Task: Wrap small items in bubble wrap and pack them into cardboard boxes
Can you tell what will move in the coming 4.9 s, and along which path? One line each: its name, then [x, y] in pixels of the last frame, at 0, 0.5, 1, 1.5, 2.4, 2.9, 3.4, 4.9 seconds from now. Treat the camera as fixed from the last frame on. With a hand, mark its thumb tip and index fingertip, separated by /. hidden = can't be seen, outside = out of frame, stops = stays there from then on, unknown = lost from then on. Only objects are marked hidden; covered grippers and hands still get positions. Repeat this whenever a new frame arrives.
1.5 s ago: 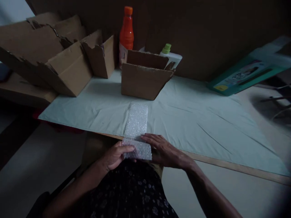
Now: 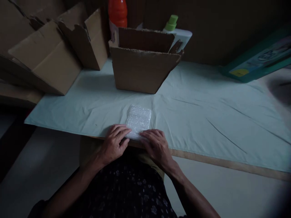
bubble wrap strip: [138, 123] [137, 119] [131, 131] [137, 126] [157, 57] [161, 54] [209, 66] hidden
cardboard box with red packet: [142, 62] [142, 62] [142, 62] [142, 62] [142, 62] [144, 60] [190, 72] outside
left hand: [127, 137]/[134, 131] [126, 127]/[123, 117] [133, 133]/[135, 126] [136, 124]/[134, 121] [130, 63]/[137, 64] [122, 73]/[111, 53] [152, 92]/[145, 73] [147, 117]/[148, 109]
right hand: [142, 138]/[138, 134] [142, 128]/[139, 123] [140, 130]/[141, 122] [144, 130]/[145, 128] [156, 53]/[157, 55] [195, 58]/[191, 54] [197, 90]/[199, 90] [280, 98]/outside

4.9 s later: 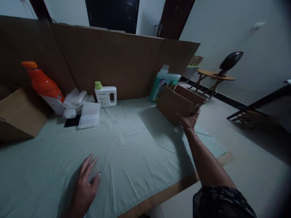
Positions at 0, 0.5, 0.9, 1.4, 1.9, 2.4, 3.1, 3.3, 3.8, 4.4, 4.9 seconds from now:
cardboard box with red packet: [179, 105] [174, 102] stops
cardboard box with white and purple packs: [22, 115] [22, 115] [22, 115] [16, 109] outside [12, 192] [91, 139] [93, 141] [90, 138] [73, 142] [72, 134]
bubble wrap strip: hidden hidden hidden hidden hidden hidden hidden [86, 100] [91, 99] [125, 137] [126, 138]
left hand: [98, 171]/[98, 160] [99, 171]/[102, 159] [68, 170]/[66, 155] [6, 110]/[8, 108] outside outside [53, 175]/[57, 163] [54, 173]/[60, 162] [54, 172]/[60, 161] [63, 166]/[56, 153] [62, 181]/[62, 168]
right hand: [176, 112]/[199, 107] [160, 127]/[165, 123] [87, 155]/[84, 147] [76, 163]/[72, 155] [76, 160]/[73, 151] [71, 179]/[59, 167] [100, 112]/[102, 115] [88, 99]/[85, 100] [100, 97]/[98, 97] [108, 147]/[106, 135] [133, 152]/[130, 149]

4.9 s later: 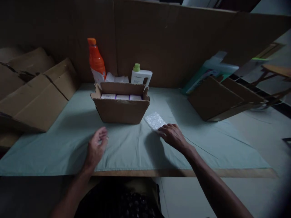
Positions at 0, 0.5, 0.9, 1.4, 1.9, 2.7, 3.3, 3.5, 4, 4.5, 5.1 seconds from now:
cardboard box with white and purple packs: [121, 104] [121, 104] [121, 104] [121, 104] [121, 104] [121, 104] [121, 104] [121, 104] [121, 104] [121, 104] [112, 112]
bubble wrap strip: [156, 122] [128, 162] [123, 156] [120, 142] [122, 144] [121, 125] [123, 95] [124, 97] [126, 97] [126, 97] [113, 104]
left hand: [108, 137]/[106, 129] [114, 154]/[109, 141] [102, 152]/[99, 137] [111, 147]/[108, 130] [99, 150]/[99, 139] [92, 145]/[99, 138] [99, 99]/[100, 103] unknown
right hand: [160, 135]/[157, 133] [144, 146]/[145, 138] [143, 151]/[143, 149] [128, 144]/[125, 131] [146, 145]/[146, 137] [144, 141]/[137, 139] [140, 99]/[148, 104] [139, 102]/[143, 106] unknown

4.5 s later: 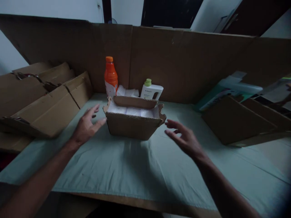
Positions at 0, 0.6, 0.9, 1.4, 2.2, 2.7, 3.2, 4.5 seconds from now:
cardboard box with white and purple packs: [134, 119] [121, 127] [191, 151] [262, 185] outside hidden hidden [256, 164]
bubble wrap strip: [134, 111] [122, 117] [185, 142] [245, 167] hidden hidden hidden hidden
cardboard box with shiny snack bag: [48, 114] [48, 114] [48, 114] [48, 114] [48, 114] [48, 114] [48, 114] [91, 138]
left hand: [107, 118]/[103, 106] [104, 136]/[99, 125] [162, 150]/[156, 132] [199, 162]/[193, 149] [174, 167]/[177, 165] [173, 173]/[178, 168] [153, 214]/[157, 192] [77, 153]/[73, 140]
right hand: [165, 127]/[164, 120] [141, 138]/[141, 128] [207, 178]/[210, 173] [258, 210]/[255, 193] outside unknown

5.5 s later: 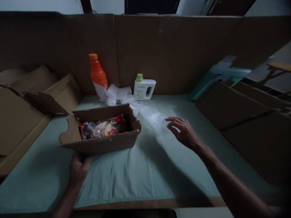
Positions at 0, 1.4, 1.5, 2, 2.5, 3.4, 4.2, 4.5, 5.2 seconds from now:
cardboard box with shiny snack bag: [102, 131] [120, 110] stops
bubble wrap strip: [152, 116] [165, 147] [165, 147] [159, 171] [156, 189] [155, 175] [154, 166] [154, 162] [155, 163]
left hand: [91, 154]/[86, 147] [100, 154]/[97, 143] [102, 172]/[102, 160] outside outside outside/[152, 199] [149, 194]/[152, 180] [147, 174]/[147, 164] [149, 171]/[148, 160]
right hand: [167, 126]/[166, 129] [164, 144]/[161, 138] [172, 157]/[169, 150] [171, 209]/[166, 188] outside [167, 208]/[158, 203] [163, 192]/[157, 182] [162, 186]/[159, 172] [162, 181]/[158, 170]

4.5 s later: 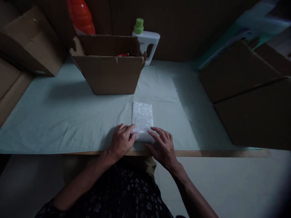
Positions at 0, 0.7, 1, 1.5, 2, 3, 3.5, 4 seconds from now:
cardboard box with shiny snack bag: [110, 65] [110, 65] [110, 65] [110, 65] [110, 65] [109, 62] [105, 55] [123, 66]
bubble wrap strip: [142, 123] [143, 123] [143, 126] [140, 125] [139, 135] [133, 58] hidden hidden
left hand: [135, 132]/[136, 125] [137, 129]/[138, 121] [137, 128]/[138, 120] [137, 134]/[136, 124] [134, 143]/[141, 138] [90, 77]/[98, 73] [88, 78]/[74, 52] [110, 86]/[100, 71]
right hand: [147, 141]/[146, 131] [147, 137]/[145, 129] [148, 134]/[146, 124] [143, 130]/[142, 124] [140, 139]/[137, 130] [135, 56]/[128, 52] [142, 54]/[139, 50] [142, 83]/[144, 77]

